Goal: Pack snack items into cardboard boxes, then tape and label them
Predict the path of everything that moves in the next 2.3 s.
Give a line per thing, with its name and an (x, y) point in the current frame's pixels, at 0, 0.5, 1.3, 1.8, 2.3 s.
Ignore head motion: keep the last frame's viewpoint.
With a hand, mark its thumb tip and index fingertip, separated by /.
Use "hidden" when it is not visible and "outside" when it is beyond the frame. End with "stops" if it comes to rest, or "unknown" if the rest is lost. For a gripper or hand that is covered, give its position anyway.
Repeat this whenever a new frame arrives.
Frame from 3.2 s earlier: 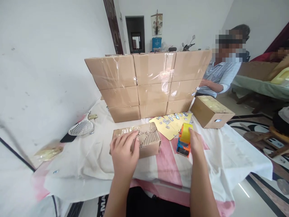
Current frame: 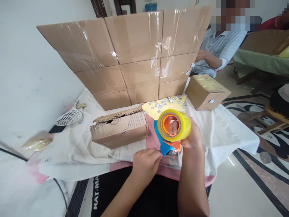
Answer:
orange and blue tape dispenser with yellow roll: (172, 132) (176, 129) (182, 124) (179, 119) (177, 123)
strip of clear tape: hidden hidden (156, 152) (152, 145) (135, 142)
left hand: (157, 153)/(158, 160) (164, 154)/(163, 165) (158, 150)/(150, 159) (151, 145)/(153, 146) (132, 146)/(137, 145)

